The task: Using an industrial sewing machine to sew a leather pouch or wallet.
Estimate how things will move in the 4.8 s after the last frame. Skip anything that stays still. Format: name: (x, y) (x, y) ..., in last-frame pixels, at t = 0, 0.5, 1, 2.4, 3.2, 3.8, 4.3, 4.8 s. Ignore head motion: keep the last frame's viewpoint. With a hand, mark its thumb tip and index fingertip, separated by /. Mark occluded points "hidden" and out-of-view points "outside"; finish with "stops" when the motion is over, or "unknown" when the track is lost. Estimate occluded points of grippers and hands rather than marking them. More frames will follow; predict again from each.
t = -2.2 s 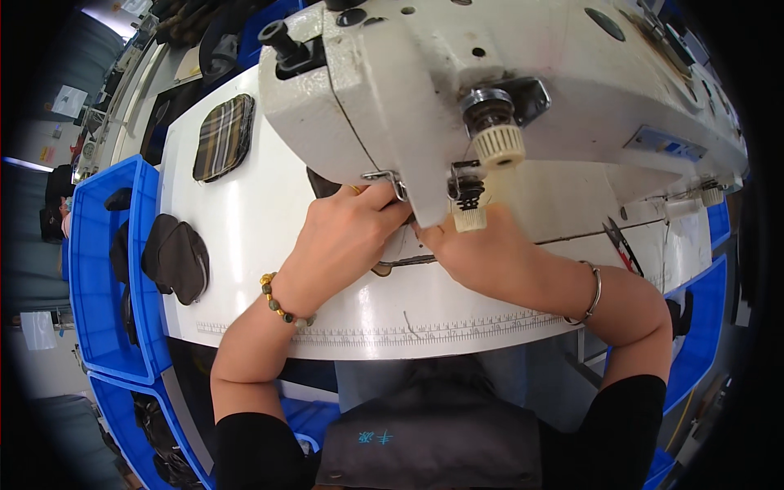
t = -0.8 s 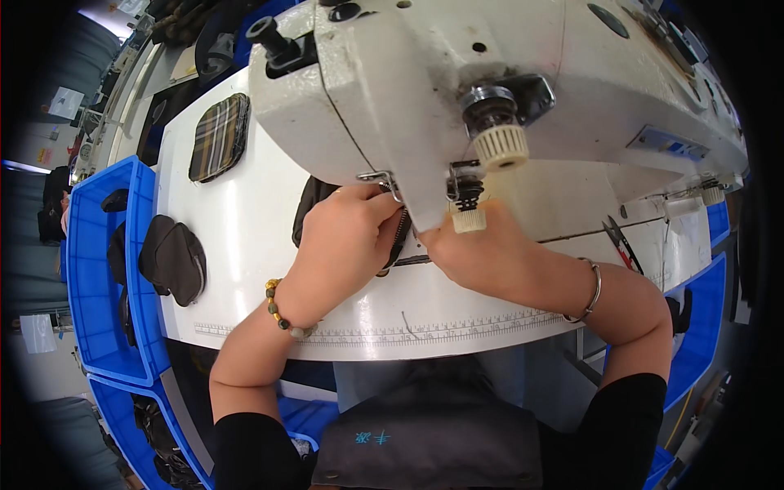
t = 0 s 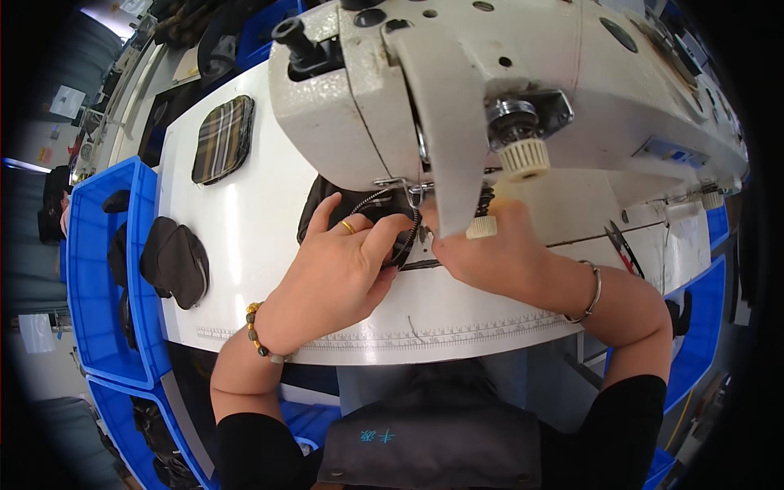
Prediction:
dark brown zippered pouch: (355, 218) (352, 218) (361, 214) (357, 211) (350, 218) (352, 214) (333, 206) (348, 199)
left hand: (384, 269)/(406, 229) (376, 248)/(395, 223) (382, 251)/(401, 230) (379, 255)/(403, 228) (397, 260)/(421, 244) (394, 260)/(420, 242) (384, 223)/(405, 208) (380, 240)/(399, 210)
right hand: (451, 237)/(446, 229) (441, 266)/(445, 260) (433, 267)/(425, 247) (446, 268)/(450, 265) (444, 287)/(428, 257) (445, 282)/(437, 262) (442, 249)/(442, 249) (445, 245)/(432, 229)

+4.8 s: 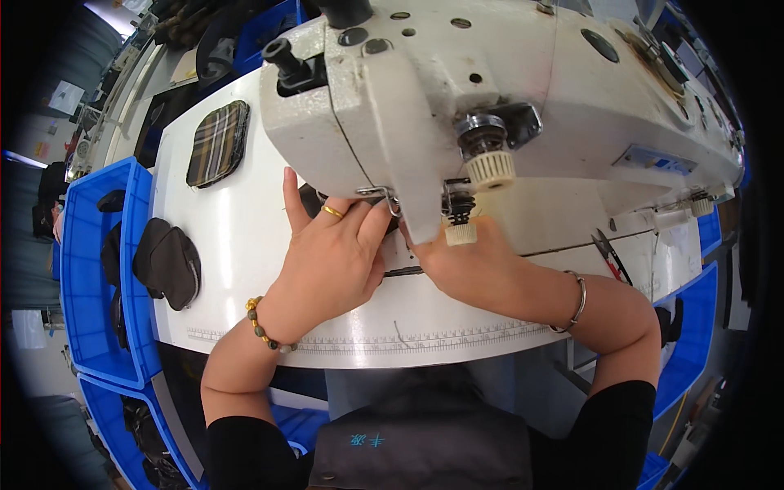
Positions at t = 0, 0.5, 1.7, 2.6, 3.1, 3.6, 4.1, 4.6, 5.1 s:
dark brown zippered pouch: (337, 206) (330, 217) (337, 232) (367, 250) (372, 254) (364, 257) (370, 254) (370, 231) (418, 312)
left hand: (368, 246)/(387, 217) (368, 235)/(388, 221) (373, 236)/(398, 218) (386, 234)/(399, 220) (387, 220)/(389, 209) (378, 227)/(370, 212) (381, 212)/(373, 192) (358, 192)/(358, 175) (259, 142)/(258, 142)
right hand: (432, 252)/(420, 237) (431, 259)/(400, 226) (434, 260)/(407, 229) (441, 251)/(441, 251) (440, 265)/(437, 259) (420, 267)/(407, 243) (432, 264)/(438, 265) (424, 240)/(406, 219) (503, 331)/(491, 316)

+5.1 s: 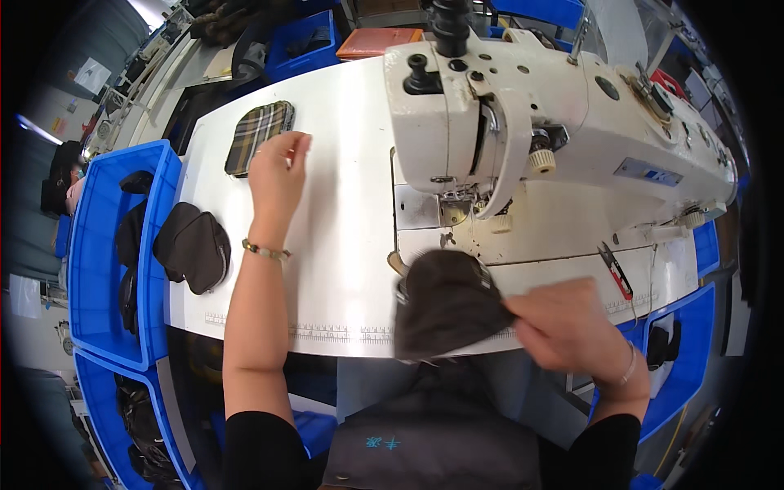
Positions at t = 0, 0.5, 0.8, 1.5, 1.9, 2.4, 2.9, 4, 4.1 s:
dark brown zippered pouch: (201, 251) (201, 251) (201, 251) (219, 243) (288, 371) (411, 385) (419, 417) (338, 371) (339, 368)
plaid fabric panel: (257, 136) (260, 135) (369, 213) (388, 238) stops
left hand: (305, 140)/(304, 140) (265, 147)/(262, 153) (390, 240)/(380, 237) (204, 275)/(199, 278) (254, 367)/(257, 362) (395, 383)/(392, 387) (373, 426)/(369, 414) (337, 316)/(330, 320) (343, 310)/(335, 317)
right hand: (523, 325)/(514, 310) (692, 350)/(696, 347) (602, 297)/(602, 289) (425, 370)/(391, 302) (420, 322)/(413, 290) (425, 385)/(423, 386) (480, 423)/(481, 418) (455, 326)/(462, 313) (452, 314)/(454, 297)

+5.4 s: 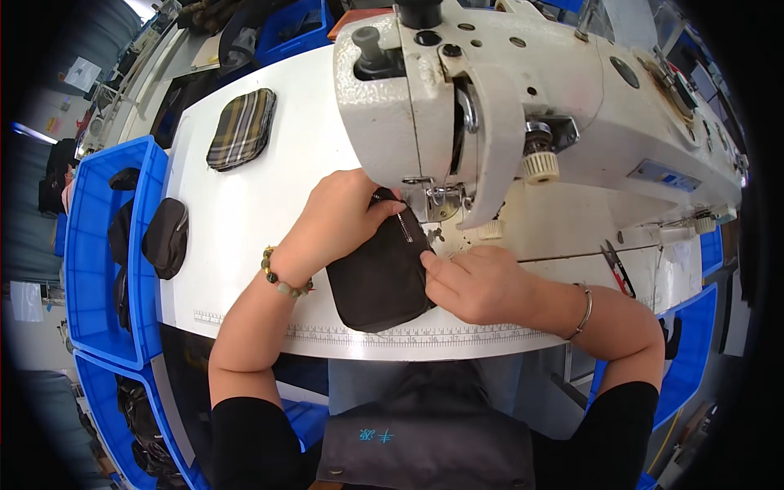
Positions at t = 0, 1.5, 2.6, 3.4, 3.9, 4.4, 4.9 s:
dark brown zippered pouch: (377, 269) (375, 280) (378, 239) (390, 225) (383, 208) (390, 214) (385, 226)
left hand: (398, 207)/(391, 196) (402, 224)/(398, 217) (410, 174)/(414, 152) (388, 242)/(394, 214) (404, 229)/(411, 221) (407, 240)/(403, 231) (421, 250)/(425, 219)
right hand: (446, 284)/(442, 280) (442, 290)/(437, 281) (447, 250)/(441, 237) (447, 235)/(437, 219) (440, 241)/(450, 219) (443, 239)/(449, 235) (450, 244)/(443, 230)

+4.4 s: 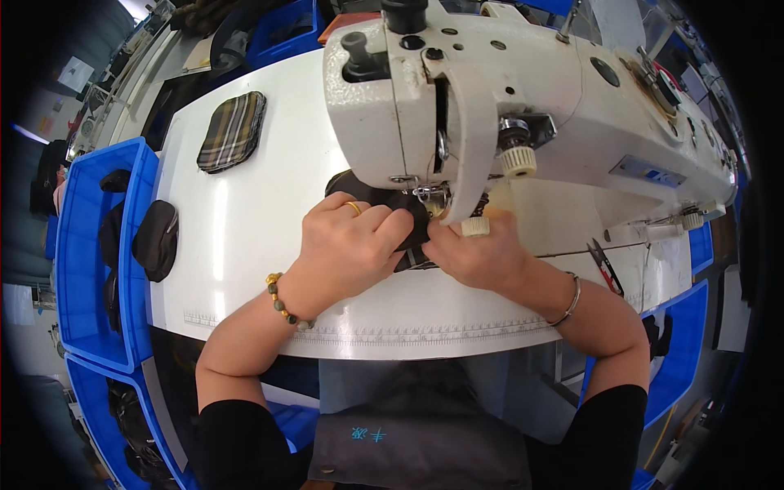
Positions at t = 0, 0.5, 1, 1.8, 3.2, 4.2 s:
left hand: (397, 240)/(392, 230) (411, 249)/(414, 219) (398, 249)/(403, 231) (403, 226)/(406, 208) (401, 231)/(406, 211) (395, 211)/(401, 192)
right hand: (432, 239)/(439, 235) (440, 244)/(432, 230) (437, 274)/(426, 253) (434, 254)/(436, 249) (442, 260)/(451, 264) (445, 250)/(450, 250)

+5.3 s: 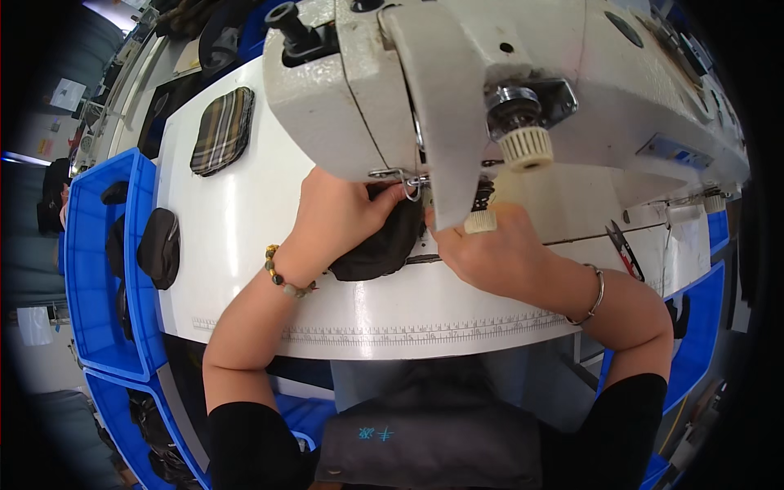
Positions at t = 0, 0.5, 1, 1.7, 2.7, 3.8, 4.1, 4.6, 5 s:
dark brown zippered pouch: (377, 235) (382, 241) (356, 220) (357, 209) (366, 207) (369, 217) (369, 218) (358, 216) (354, 209)
left hand: (399, 193)/(393, 175) (407, 220)/(398, 191) (417, 269)/(419, 232) (415, 241)/(411, 206) (390, 220)/(396, 208) (412, 239)/(417, 199) (409, 228)/(409, 212) (403, 244)/(411, 230) (404, 225)/(411, 208)
right hand: (450, 244)/(446, 235) (442, 261)/(438, 251) (444, 264)/(446, 259) (435, 218)/(435, 208) (442, 217)/(444, 210) (440, 229)/(431, 217) (442, 237)/(433, 226) (447, 266)/(448, 262) (445, 253)/(449, 250)

